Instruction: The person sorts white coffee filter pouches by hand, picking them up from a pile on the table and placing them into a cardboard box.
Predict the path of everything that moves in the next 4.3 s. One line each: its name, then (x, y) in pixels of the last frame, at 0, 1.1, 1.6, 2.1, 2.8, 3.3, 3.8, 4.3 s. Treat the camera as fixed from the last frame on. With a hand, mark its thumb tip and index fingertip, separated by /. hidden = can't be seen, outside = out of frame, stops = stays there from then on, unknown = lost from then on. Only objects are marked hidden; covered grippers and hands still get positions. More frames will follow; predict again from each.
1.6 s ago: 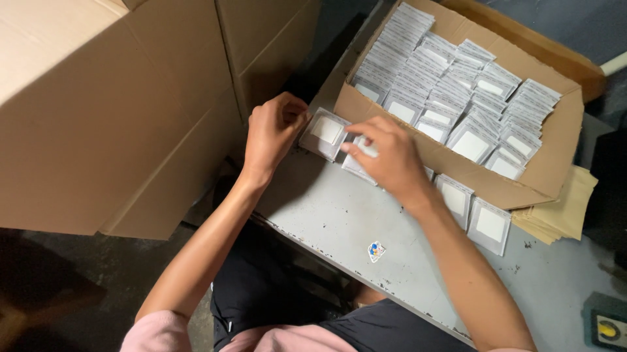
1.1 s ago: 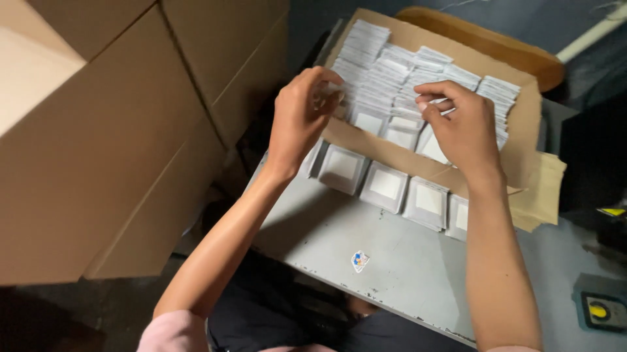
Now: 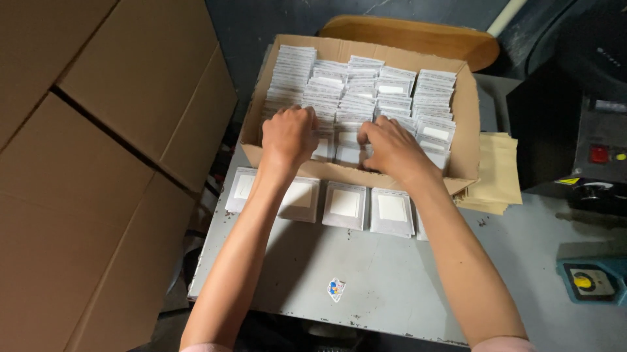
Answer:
small bunch of white filter pouches: (347, 140) (341, 141) (342, 131) (346, 135) (345, 114) (344, 114) (340, 118) (337, 113)
left hand: (312, 135)/(312, 131) (331, 132)/(333, 128) (332, 131)/(330, 121) (332, 137)/(328, 130) (335, 139)/(330, 117) (333, 129)/(328, 117) (325, 116)/(324, 125) (322, 119)/(321, 125)
right hand: (370, 167)/(367, 146) (355, 138)/(357, 134) (349, 128)/(348, 115) (352, 117)/(354, 113) (341, 140)/(348, 114) (346, 132)/(345, 124) (341, 128)/(352, 129) (352, 118)/(356, 128)

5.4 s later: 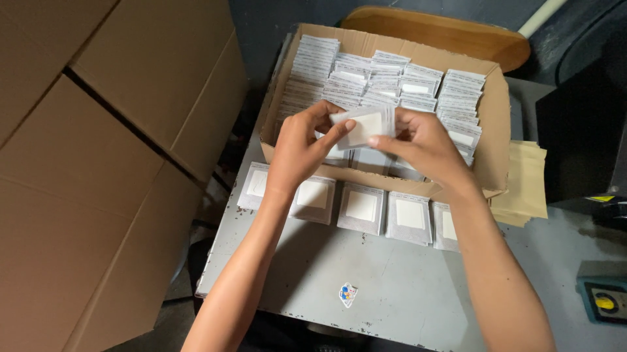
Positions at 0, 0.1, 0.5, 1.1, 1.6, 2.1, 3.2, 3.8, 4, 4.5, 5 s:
small bunch of white filter pouches: (363, 128) (362, 132) (372, 134) (374, 141) (378, 133) (377, 130) (368, 127) (370, 133) (367, 130) (368, 117) (369, 118)
left hand: (353, 121)/(346, 122) (349, 126)/(342, 126) (356, 144)/(349, 133) (357, 142)/(351, 134) (355, 154)/(348, 143) (353, 144)/(354, 139) (355, 140)/(350, 123) (359, 166)/(371, 116) (359, 149)/(366, 119) (355, 120)/(356, 119) (356, 145)/(345, 137)
right hand: (367, 144)/(372, 135) (362, 155)/(367, 146) (373, 132)/(372, 126) (375, 132)/(372, 131) (382, 121)/(380, 121) (370, 137)/(373, 118) (369, 143)/(373, 130) (377, 123)/(377, 116) (393, 117)/(373, 111) (372, 130)/(378, 116) (386, 120)/(393, 111)

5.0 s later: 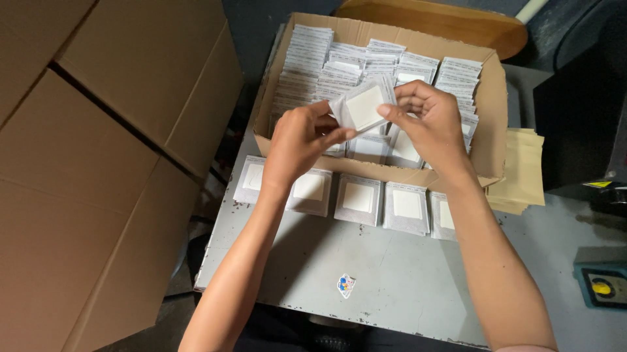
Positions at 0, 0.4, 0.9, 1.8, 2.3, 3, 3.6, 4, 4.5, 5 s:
small bunch of white filter pouches: (363, 108) (362, 115) (356, 109) (359, 102) (360, 113) (359, 106) (359, 106) (369, 127) (366, 117) (384, 100)
left hand: (351, 135)/(340, 127) (356, 137)/(347, 107) (351, 115)/(338, 118) (358, 124)/(318, 131) (350, 127)/(335, 133) (354, 122)/(339, 117) (351, 120)/(339, 123) (357, 138)/(352, 133) (354, 124)/(340, 124) (299, 101)/(292, 114)
right hand: (382, 109)/(388, 99) (378, 108)/(386, 77) (361, 129)/(389, 63) (379, 111)/(401, 60) (381, 108)/(387, 82) (372, 116)/(387, 77) (386, 103)/(394, 74) (370, 133)/(379, 90) (370, 117)/(378, 126) (387, 98)/(403, 109)

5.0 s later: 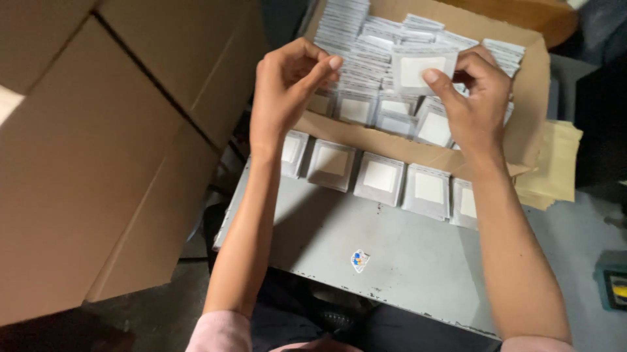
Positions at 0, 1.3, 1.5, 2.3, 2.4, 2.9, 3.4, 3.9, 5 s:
small bunch of white filter pouches: (422, 70) (293, 141) (280, 147) (276, 150) (278, 152) (279, 151) (278, 150) (278, 150) (279, 143)
left hand: (340, 58)/(330, 73) (276, 150)/(271, 146) (264, 154)/(256, 150) (249, 148)/(248, 146) (251, 149)/(249, 147) (251, 150)/(249, 146) (252, 147)/(251, 145) (254, 149)/(252, 147) (271, 142)/(267, 135)
right hand: (427, 68)/(441, 82) (307, 153)/(326, 130) (295, 158)/(300, 149) (301, 165)/(286, 156) (301, 167)/(286, 157) (294, 176)/(287, 163) (299, 169)/(289, 161) (293, 175)/(289, 161) (370, 120)/(367, 101)

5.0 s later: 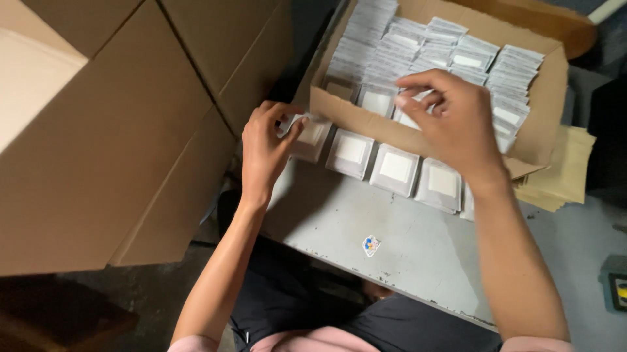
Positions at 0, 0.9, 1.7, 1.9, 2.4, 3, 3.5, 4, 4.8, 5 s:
small bunch of white filter pouches: hidden (423, 103) (429, 79) (431, 72) (415, 78) (417, 54) (433, 63) (417, 67) (425, 90) (420, 86)
left hand: (305, 119)/(301, 114) (403, 86)/(408, 81) (419, 98)/(405, 84) (416, 93)/(405, 94) (413, 69)/(406, 78) (414, 78)/(399, 41) (423, 104)/(409, 55) (415, 62)/(401, 43) (428, 74)/(422, 78) (416, 57)/(416, 68)
right hand: (401, 103)/(399, 85) (442, 120)/(438, 104) (450, 75)/(451, 69) (448, 78)/(448, 64) (421, 75)/(423, 80) (436, 73)/(424, 64) (434, 68)/(434, 62) (407, 96)/(410, 82) (427, 82)/(428, 77) (439, 61)/(434, 69)

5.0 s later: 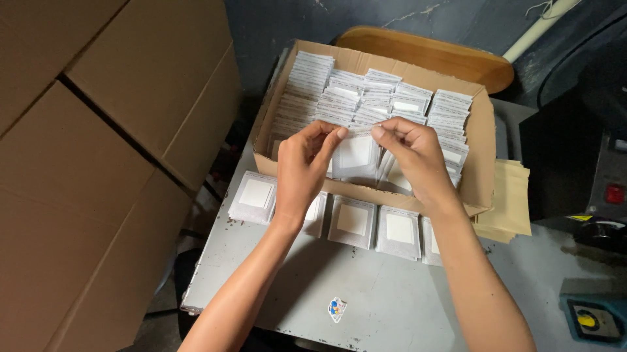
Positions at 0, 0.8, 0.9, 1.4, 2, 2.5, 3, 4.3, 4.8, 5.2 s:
small bunch of white filter pouches: (356, 154) (361, 138) (358, 130) (348, 119) (362, 140) (355, 126) stops
left hand: (345, 130)/(348, 138) (355, 148)/(344, 155) (349, 141)/(342, 152) (343, 127)/(340, 128) (376, 150)/(353, 144) (348, 136)/(345, 148) (358, 141)/(337, 120) (359, 136)/(340, 123) (357, 138)/(340, 132) (348, 131)/(341, 128)
right hand: (370, 129)/(368, 134) (381, 126)/(381, 146) (368, 131)/(369, 146) (374, 126)/(367, 134) (359, 149)/(370, 136) (369, 136)/(379, 119) (362, 147)/(376, 107) (373, 127)/(367, 139) (376, 125)/(368, 132) (370, 127)/(362, 141)

